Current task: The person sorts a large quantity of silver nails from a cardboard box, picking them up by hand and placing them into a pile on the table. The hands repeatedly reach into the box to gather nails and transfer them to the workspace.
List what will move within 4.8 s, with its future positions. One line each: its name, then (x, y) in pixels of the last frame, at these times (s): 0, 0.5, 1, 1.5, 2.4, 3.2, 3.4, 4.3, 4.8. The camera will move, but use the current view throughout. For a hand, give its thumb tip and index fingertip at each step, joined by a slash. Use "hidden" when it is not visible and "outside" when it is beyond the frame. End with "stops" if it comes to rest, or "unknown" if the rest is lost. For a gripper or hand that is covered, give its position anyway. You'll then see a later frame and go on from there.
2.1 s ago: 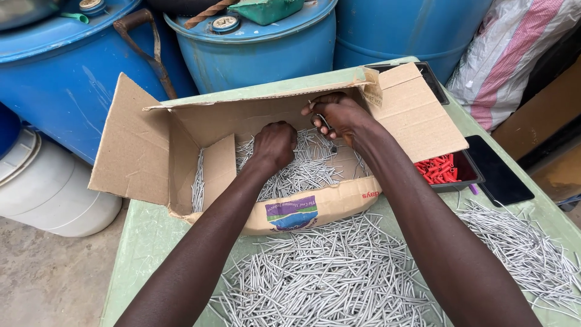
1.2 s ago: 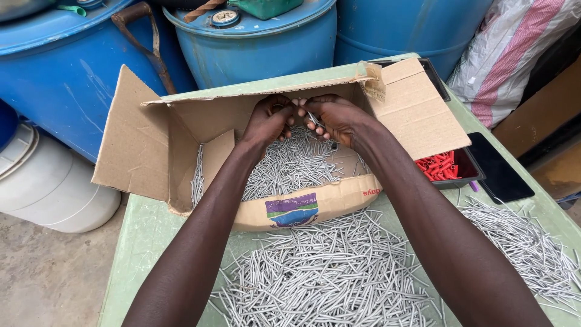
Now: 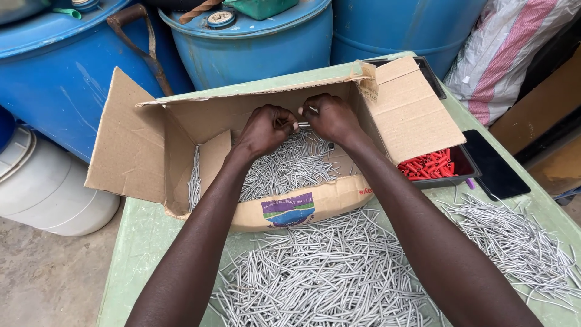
bunch of silver nails: (312, 111) (317, 110) (320, 110) (310, 127) (319, 109) (318, 106) (324, 103) (330, 112) (337, 116)
left hand: (290, 125)/(299, 129) (274, 135)/(275, 135) (278, 134)/(284, 134) (294, 120)/(299, 115) (318, 135)/(315, 127) (316, 107)/(318, 106) (303, 116)/(312, 117) (310, 141)/(310, 138) (303, 127)/(300, 127)
right hand: (304, 110)/(300, 115) (304, 99)/(300, 102) (303, 97)/(302, 111) (300, 109)/(296, 123) (308, 93)/(309, 103) (317, 91)/(315, 102) (322, 92)/(316, 101) (319, 101)/(322, 117) (330, 97)/(322, 108)

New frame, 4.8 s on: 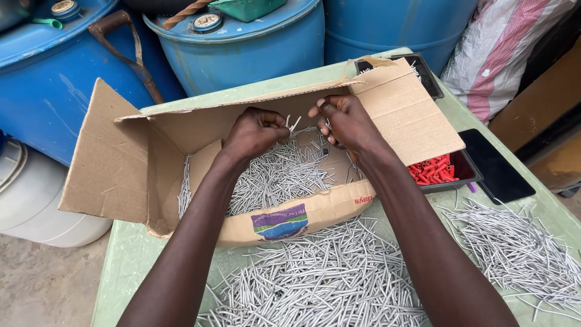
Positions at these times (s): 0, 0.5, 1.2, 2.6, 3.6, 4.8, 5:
bunch of silver nails: (328, 124) (319, 125) (312, 143) (304, 140) (306, 154) (300, 152) (307, 145)
left hand: (293, 136)/(291, 136) (296, 133)/(295, 131) (295, 134)/(295, 138) (272, 136)/(274, 140) (267, 147)/(273, 151) (281, 136)/(283, 127) (288, 134)/(290, 127)
right hand: (320, 105)/(312, 116) (299, 108)/(301, 121) (302, 117)/(301, 128) (296, 117)/(294, 131) (291, 130)/(292, 144) (285, 130)/(283, 143) (291, 126)/(289, 133)

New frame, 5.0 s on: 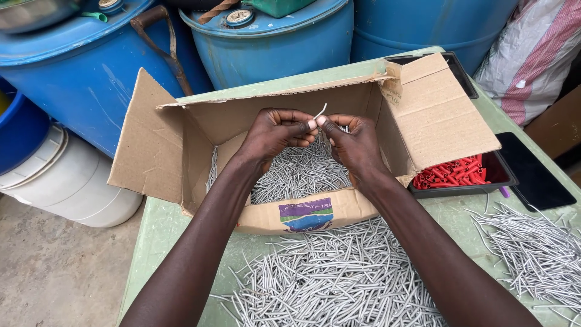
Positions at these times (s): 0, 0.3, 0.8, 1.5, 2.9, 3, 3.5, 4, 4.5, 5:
left hand: (315, 126)/(318, 120) (319, 144)/(322, 140) (296, 153)/(296, 155) (297, 149)/(295, 150) (300, 143)/(303, 137) (274, 165)/(281, 159) (273, 159)/(272, 157) (311, 136)/(314, 132) (275, 162)/(279, 161) (280, 148)/(285, 146)
right hand: (319, 118)/(317, 126) (329, 107)/(323, 114) (332, 116)/(323, 123) (321, 114)/(322, 128) (322, 114)/(322, 118) (330, 108)/(327, 116) (319, 131)/(309, 128) (313, 113)/(309, 121) (331, 106)/(329, 120) (320, 119)/(313, 130)

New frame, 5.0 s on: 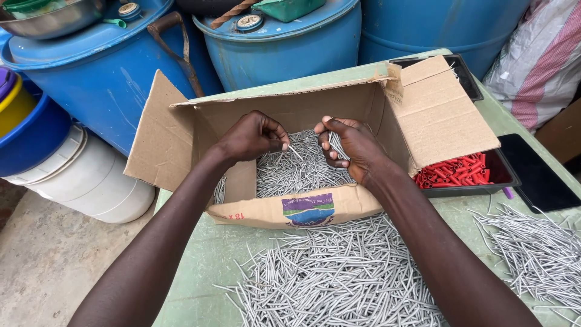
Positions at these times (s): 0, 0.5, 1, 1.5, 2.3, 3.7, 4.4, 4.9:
bunch of silver nails: (337, 145) (326, 153) (333, 145) (336, 141) (330, 150) (330, 148) (329, 140) (335, 143)
left hand: (285, 148)/(291, 146) (315, 129)/(316, 123) (325, 125)/(326, 108) (285, 151)/(292, 151) (292, 147)/(301, 143) (285, 145)/(291, 137) (304, 150)/(307, 117) (292, 181)/(291, 178)
right hand: (324, 120)/(317, 131) (318, 116)/(306, 138) (333, 110)/(323, 132) (324, 115)/(317, 119) (318, 125)/(310, 134) (316, 123)/(310, 134) (312, 123)/(311, 127) (319, 116)/(318, 127)

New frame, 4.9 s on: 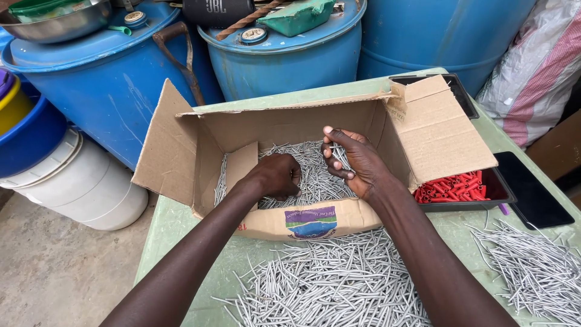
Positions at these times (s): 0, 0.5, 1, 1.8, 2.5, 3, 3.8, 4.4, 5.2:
bunch of silver nails: (340, 156) (327, 156) (344, 150) (328, 156) (326, 161) (339, 156) (336, 158) (319, 158) (339, 158)
left hand: (294, 192)/(294, 189) (304, 145)/(308, 146) (273, 189)/(278, 186) (305, 156)/(314, 152) (314, 142)/(317, 135) (319, 135)/(323, 127) (304, 160)/(307, 157) (304, 146)/(305, 143) (292, 179)/(297, 178)
right hand: (325, 130)/(324, 140) (309, 138)/(311, 147) (337, 125)/(333, 135) (308, 141)/(304, 139) (317, 137)/(311, 148) (333, 125)/(330, 141) (325, 132)/(319, 150) (297, 158)/(300, 165) (326, 129)/(317, 145)

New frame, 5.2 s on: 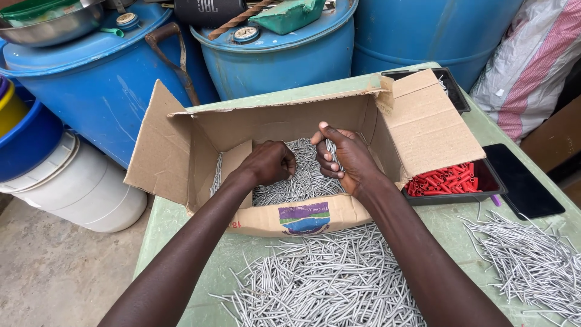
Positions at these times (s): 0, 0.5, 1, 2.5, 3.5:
bunch of silver nails: (332, 153) (318, 150) (329, 155) (349, 145) (337, 133)
left hand: (288, 176)/(293, 175) (299, 136)/(302, 133) (282, 160)/(282, 154) (301, 159)/(307, 157) (316, 137)/(318, 146)
right hand: (319, 125)/(311, 141) (299, 143)/(298, 156) (315, 128)/(312, 142) (348, 115)/(342, 129) (321, 123)/(318, 130)

